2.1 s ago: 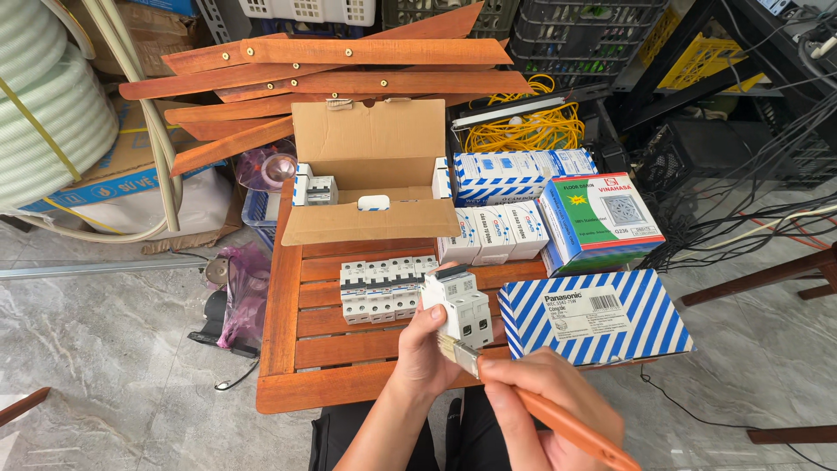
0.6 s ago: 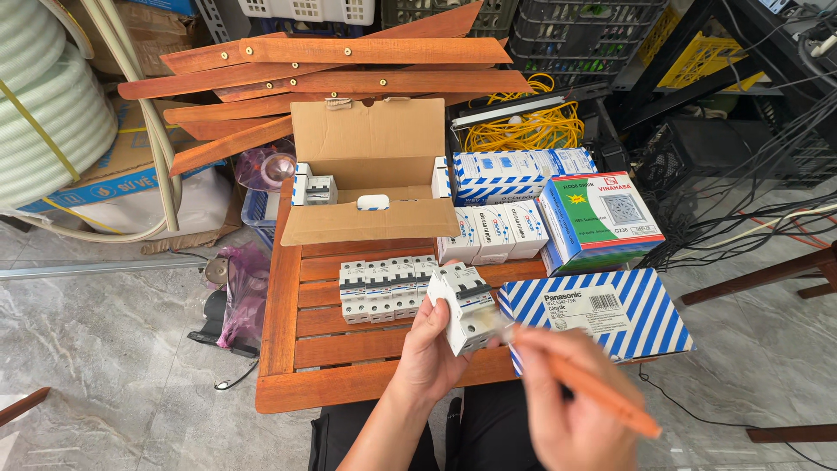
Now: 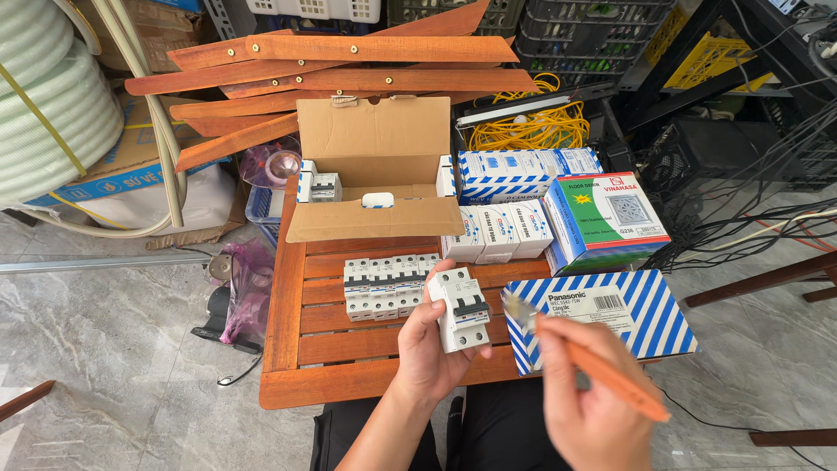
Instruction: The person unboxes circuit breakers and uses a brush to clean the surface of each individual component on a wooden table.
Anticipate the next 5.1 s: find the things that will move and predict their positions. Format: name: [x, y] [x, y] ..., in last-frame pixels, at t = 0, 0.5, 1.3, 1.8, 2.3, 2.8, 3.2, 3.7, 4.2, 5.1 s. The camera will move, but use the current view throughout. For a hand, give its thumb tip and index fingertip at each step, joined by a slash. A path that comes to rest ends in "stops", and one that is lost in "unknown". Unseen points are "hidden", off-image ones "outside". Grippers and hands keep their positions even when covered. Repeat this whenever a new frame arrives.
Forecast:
paintbrush with orange handle: [583, 358] [575, 358] [586, 358] [616, 349] [607, 348] [571, 320] [577, 314] [609, 339] [549, 343] [530, 344]
white two-pole circuit breaker: [459, 310] [457, 319] [467, 327] [468, 330] [477, 322] [488, 310] [493, 315] [474, 311] [483, 314] [484, 315]
left hand: [445, 305]/[453, 263] [442, 317]/[452, 265] [452, 326]/[470, 267] [454, 330]/[474, 268] [474, 321]/[473, 288] [487, 310]/[458, 305] [479, 330]/[493, 286] [446, 303]/[455, 274] [453, 307]/[472, 276] [449, 304]/[475, 278]
right hand: [543, 337]/[535, 325] [533, 341]/[529, 329] [539, 336]/[536, 325] [580, 327]/[569, 318] [585, 334]/[570, 356] [519, 335]/[558, 351] [535, 317]/[572, 342] [573, 325]/[560, 319] [513, 331]/[503, 321] [500, 330]/[491, 322]

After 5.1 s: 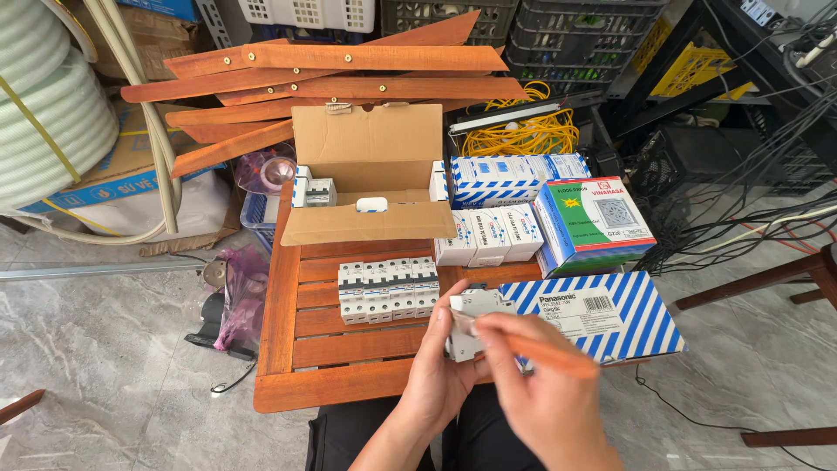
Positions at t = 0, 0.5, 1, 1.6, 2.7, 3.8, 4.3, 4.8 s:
paintbrush with orange handle: [523, 345] [537, 349] [539, 363] [583, 343] [562, 374] [504, 404] [497, 425] [506, 420]
white two-pole circuit breaker: [479, 318] [472, 318] [469, 316] [461, 321] [476, 339] [466, 340] stops
left hand: [444, 307]/[470, 282] [432, 303]/[458, 280] [428, 301]/[453, 276] [433, 309]/[445, 283] [437, 321]/[503, 310] [426, 318]/[498, 306] [417, 312]/[489, 299] [416, 317]/[495, 303]
right hand: [494, 332]/[485, 324] [504, 342]/[495, 334] [508, 354]/[499, 343] [548, 334]/[540, 325] [527, 359]/[511, 349] [470, 384]/[463, 374] [462, 401]/[455, 389] [478, 392]/[470, 378]

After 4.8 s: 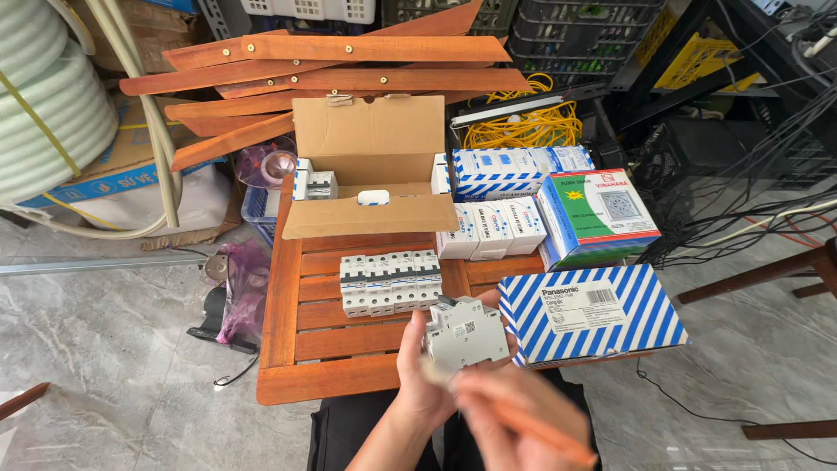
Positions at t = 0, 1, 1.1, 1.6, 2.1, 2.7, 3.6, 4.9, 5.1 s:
paintbrush with orange handle: [507, 413] [604, 338] [581, 330] [468, 231] [383, 101] [353, 151] [464, 194] [573, 369] [581, 389]
white two-pole circuit breaker: [464, 334] [470, 341] [469, 338] [416, 265] [373, 150] [345, 182] stops
white two-pole circuit breaker: [353, 287] [353, 287] [353, 287] [353, 287] [353, 287] [353, 287] [353, 287] [427, 322] [451, 324]
left hand: [418, 311]/[497, 297] [510, 393]/[468, 281] [507, 391]/[459, 274] [451, 304]/[389, 205] [340, 220]/[309, 188] [332, 226]/[305, 201] [352, 298]/[316, 268] [417, 363]/[408, 271] [410, 296]/[449, 283]
right hand: [479, 386]/[472, 372] [591, 326]/[578, 361] [561, 322]/[564, 358] [433, 306]/[444, 237] [376, 186]/[390, 136] [354, 197]/[360, 170] [448, 199]/[434, 237] [558, 369]/[540, 362] [544, 383]/[537, 371]

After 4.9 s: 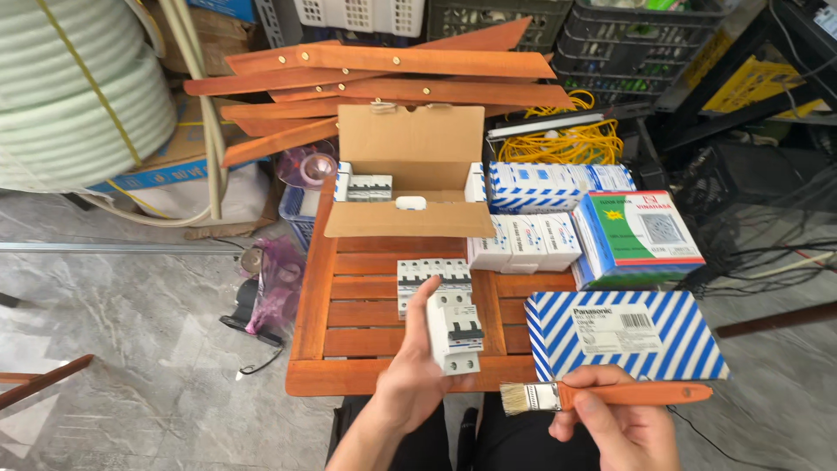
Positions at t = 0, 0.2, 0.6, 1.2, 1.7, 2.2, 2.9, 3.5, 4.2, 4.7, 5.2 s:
paintbrush with orange handle: [602, 395] [610, 417] [591, 433] [534, 454] [525, 454] [548, 450] [602, 423] [616, 434] [648, 406] [656, 422] [662, 433]
white two-pole circuit breaker: [455, 332] [478, 337] [494, 344] [495, 351] [495, 357] [490, 361] [501, 376] [515, 384] [505, 379] [500, 366] [488, 373]
left hand: [443, 373]/[439, 281] [438, 305]/[478, 295] [457, 311]/[491, 297] [458, 314]/[494, 300] [459, 322]/[495, 308] [460, 329]/[497, 313] [473, 343]/[508, 324] [493, 357]/[517, 331] [476, 349]/[509, 323] [486, 367]/[497, 343] [471, 361]/[485, 323]
right hand: [586, 394]/[567, 385] [572, 406]/[564, 394] [544, 398]/[542, 386] [504, 419]/[503, 402] [500, 427]/[499, 407] [513, 413]/[509, 400] [554, 393]/[550, 371] [565, 397]/[557, 386] [596, 381]/[590, 365] [602, 391]/[597, 375] [599, 396]/[593, 383]

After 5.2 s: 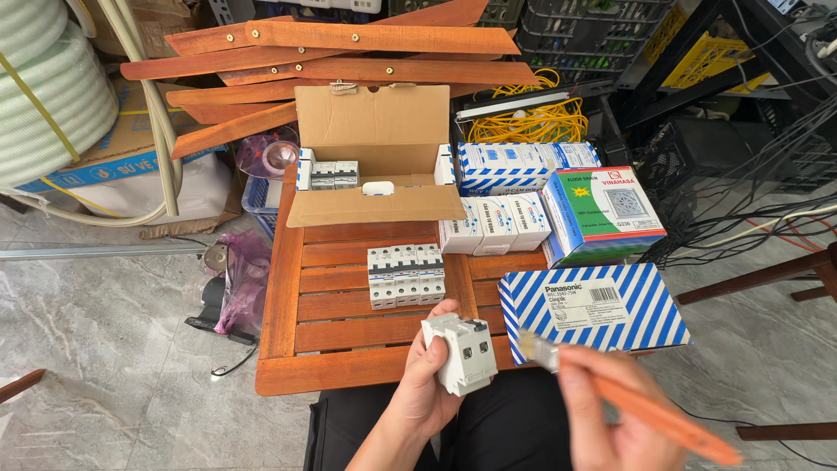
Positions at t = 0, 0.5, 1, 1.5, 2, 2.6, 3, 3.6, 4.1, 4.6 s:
paintbrush with orange handle: [623, 398] [606, 402] [592, 404] [574, 417] [605, 404] [607, 401] [578, 402] [590, 391] [592, 393] [603, 387]
white two-pole circuit breaker: [459, 353] [453, 347] [454, 346] [454, 347] [455, 336] [454, 342] [455, 350] [456, 352] [461, 357] [461, 359]
left hand: [441, 343]/[455, 304] [432, 344]/[451, 288] [430, 339]/[457, 289] [433, 330]/[457, 290] [439, 340]/[453, 308] [434, 340]/[444, 288] [434, 347]/[452, 301] [435, 339]/[460, 309] stops
right hand: [564, 368]/[558, 356] [555, 375]/[547, 364] [539, 376]/[532, 363] [530, 383]/[522, 372] [564, 370]/[553, 361] [554, 375]/[543, 365] [532, 382]/[522, 370] [540, 370]/[536, 354] [541, 368]/[537, 356] [552, 364]/[546, 351]

